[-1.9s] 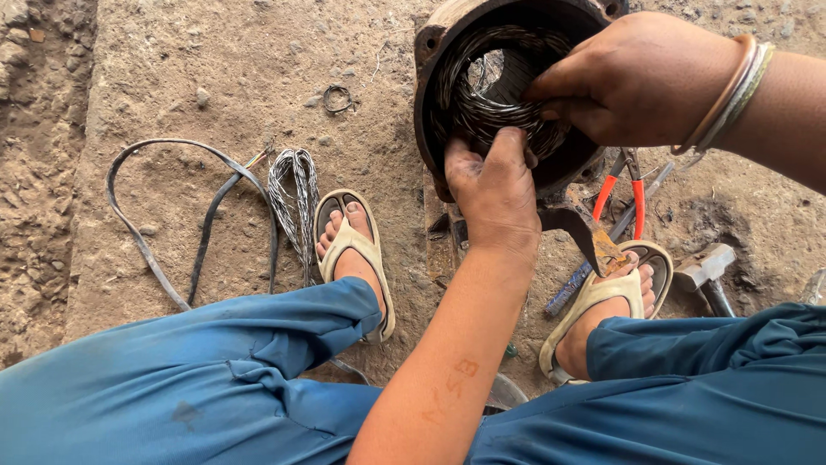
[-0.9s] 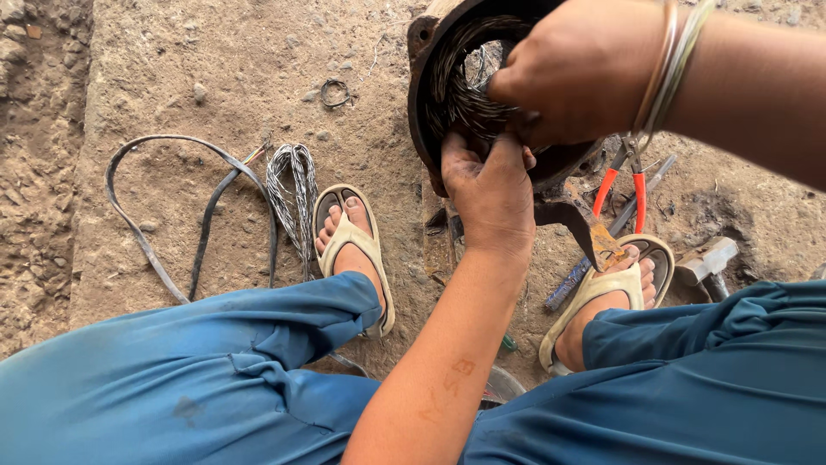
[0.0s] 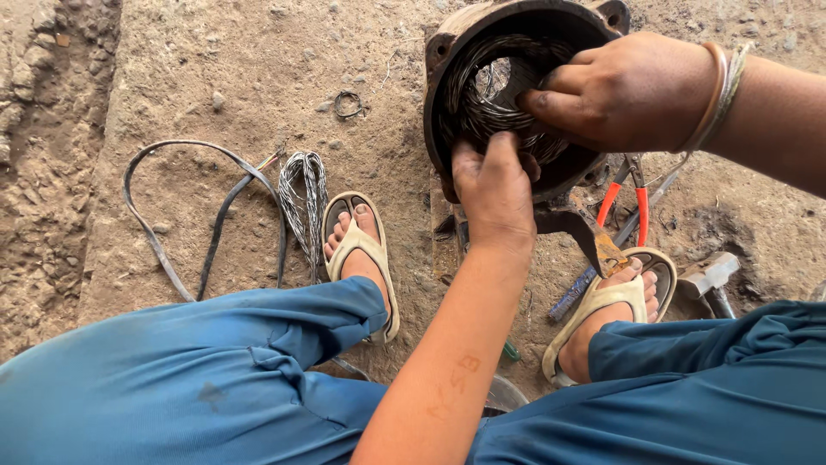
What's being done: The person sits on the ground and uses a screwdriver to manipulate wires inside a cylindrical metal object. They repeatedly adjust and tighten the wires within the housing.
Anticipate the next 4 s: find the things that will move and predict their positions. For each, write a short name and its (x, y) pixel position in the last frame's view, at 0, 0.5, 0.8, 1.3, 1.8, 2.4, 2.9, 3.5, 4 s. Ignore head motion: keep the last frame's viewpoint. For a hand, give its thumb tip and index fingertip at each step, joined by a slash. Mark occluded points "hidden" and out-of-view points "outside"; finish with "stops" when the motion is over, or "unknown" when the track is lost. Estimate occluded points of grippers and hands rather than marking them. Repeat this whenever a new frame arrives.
right hand: (570, 126)/(532, 97) (560, 131)/(555, 104) (559, 126)/(551, 102) (556, 123)/(552, 103) (552, 120)/(544, 102) (553, 116)/(548, 98) (551, 114)/(549, 100) (558, 115)/(541, 101) (555, 113)/(538, 100)

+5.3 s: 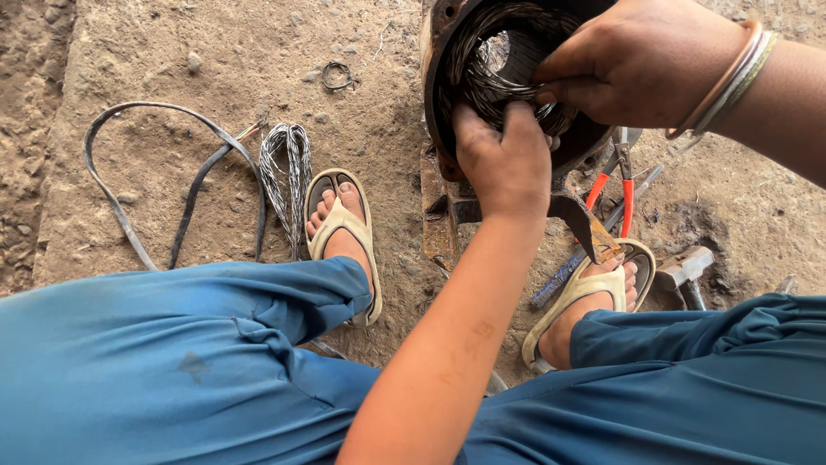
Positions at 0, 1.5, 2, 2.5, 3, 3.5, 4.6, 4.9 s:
left hand: (522, 104)/(511, 93) (509, 101)/(521, 89) (518, 104)/(523, 94) (524, 115)/(513, 110) (531, 99)/(526, 88) (524, 99)/(518, 91) (525, 100)/(512, 88) (516, 104)/(505, 99)
right hand: (560, 101)/(554, 83) (543, 127)/(538, 79) (538, 112)/(535, 75) (563, 96)/(543, 70) (568, 81)/(548, 73) (557, 85)/(547, 76) (557, 86)/(539, 78) (686, 123)/(672, 113)

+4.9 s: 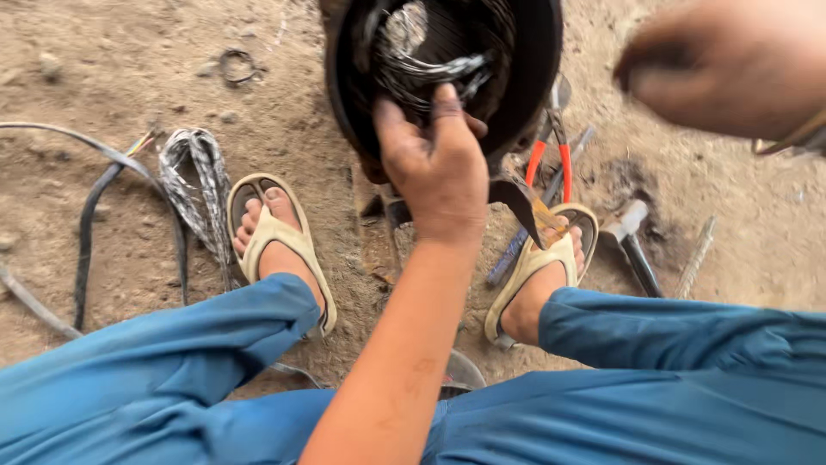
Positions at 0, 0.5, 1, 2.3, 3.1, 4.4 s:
green-handled screwdriver: hidden hidden hidden (567, 158) (562, 156) (533, 96)
black and silver wire coil: (432, 70) (442, 62) (446, 59) (452, 71) stops
left hand: (446, 93)/(432, 87) (450, 78)/(437, 70) (457, 81)/(446, 74) (470, 88)/(458, 75) (466, 85)/(455, 75) (461, 89)/(460, 81)
right hand: (622, 98)/(606, 86) (438, 324)/(438, 314) (453, 328)/(444, 317) (579, 195)/(588, 165) (571, 189)/(584, 158) (550, 124)/(562, 89)

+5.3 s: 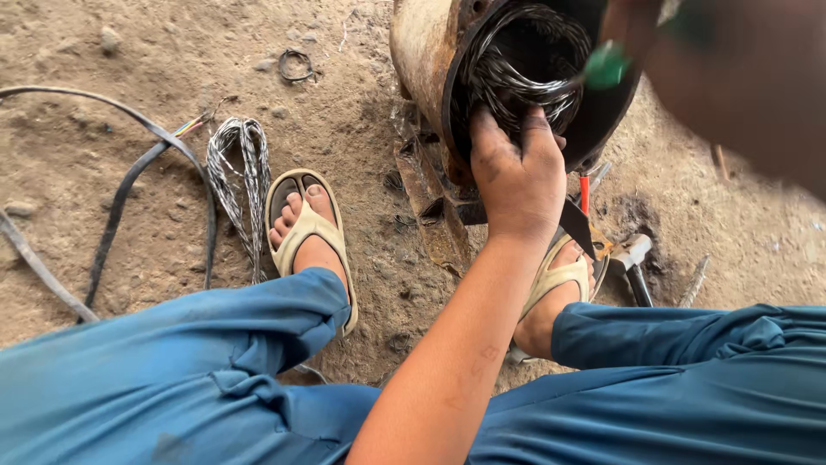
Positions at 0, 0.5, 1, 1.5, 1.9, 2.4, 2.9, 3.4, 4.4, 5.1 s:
green-handled screwdriver: (603, 67) (631, 270) (555, 321) (549, 328) (545, 325) (542, 321) (521, 313) (527, 241) stops
black and silver wire coil: (527, 88) (523, 87) (527, 86) (513, 94) (512, 99) (517, 101) (513, 96) (509, 91) (512, 88) (520, 87)
left hand: (539, 109)/(524, 96) (537, 109)/(513, 84) (541, 107)/(511, 85) (518, 115)/(493, 92) (517, 117)/(497, 89) (518, 124)/(481, 91) (514, 117)/(479, 97) (517, 108)/(511, 104) (517, 106)/(509, 104) (536, 111)/(529, 97)
right hand: (643, 115)/(647, 96) (658, 280)/(644, 251) (599, 357)/(564, 332) (567, 383)/(573, 370) (576, 382)/(574, 373) (581, 376)/(577, 370) (568, 370)/(554, 352) (598, 262)/(579, 241) (589, 111)/(566, 92) (572, 107)/(585, 84)

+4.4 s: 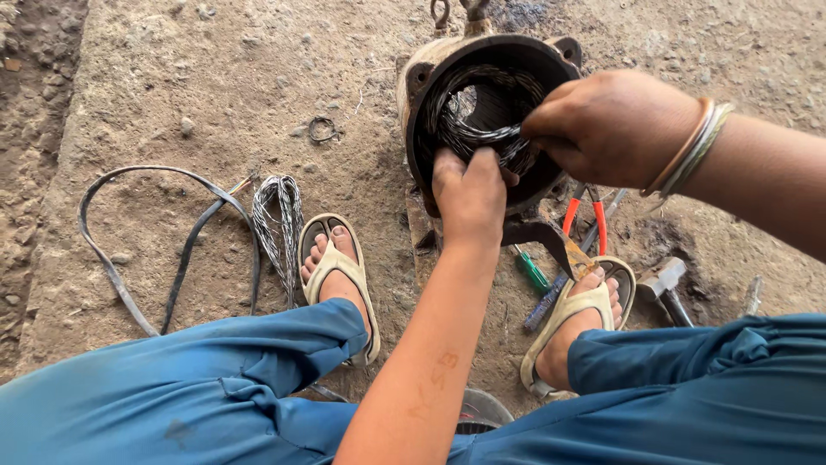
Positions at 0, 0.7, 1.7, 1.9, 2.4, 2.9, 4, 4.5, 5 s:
left hand: (490, 149)/(488, 147) (504, 153)/(499, 141) (504, 153)/(498, 138) (502, 154)/(498, 139) (508, 148)/(505, 138) (508, 146)/(502, 137) (493, 151)/(482, 135) (500, 147)/(496, 137) (498, 143)/(488, 140)
right hand: (550, 150)/(530, 135) (534, 148)/(541, 128) (523, 129)/(535, 123) (529, 131)/(545, 114) (535, 140)/(537, 122) (531, 144)/(537, 122) (533, 145)/(536, 124) (534, 133)/(529, 124) (536, 141)/(524, 124)

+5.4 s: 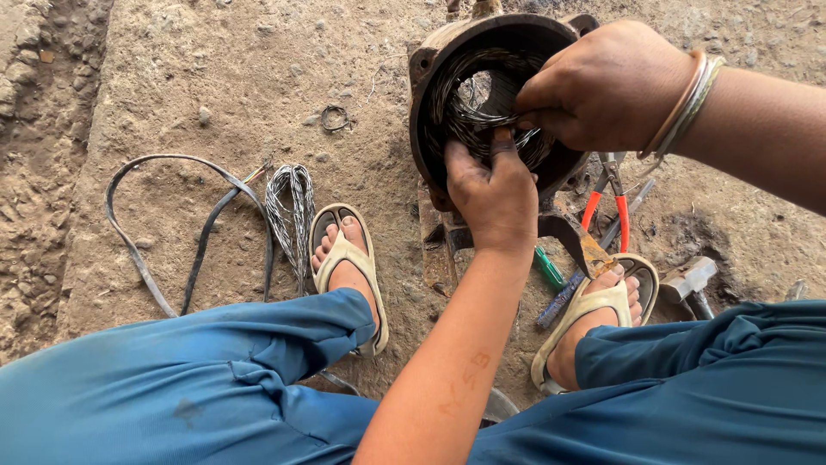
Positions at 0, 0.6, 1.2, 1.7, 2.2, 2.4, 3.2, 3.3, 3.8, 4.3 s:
green-handled screwdriver: (547, 267) (547, 267) (545, 242) (540, 197) (511, 182) (517, 179) (528, 177) (566, 171) (529, 326) hidden
left hand: (504, 130)/(493, 126) (488, 141)/(488, 129) (496, 141)/(495, 120) (495, 136)/(500, 124) (492, 133)/(496, 124) (492, 131)/(495, 124) (498, 137)/(503, 127) (501, 138)/(507, 130) (497, 136)/(501, 125) (507, 144)/(508, 130)
right hand: (544, 124)/(529, 111) (583, 304)/(608, 305) (543, 306)/(549, 295) (590, 260)/(582, 214) (559, 230)/(547, 185) (564, 225)/(553, 184) (547, 187)/(538, 155) (599, 209)/(592, 167) (587, 345)/(571, 294) (497, 145)/(495, 111)

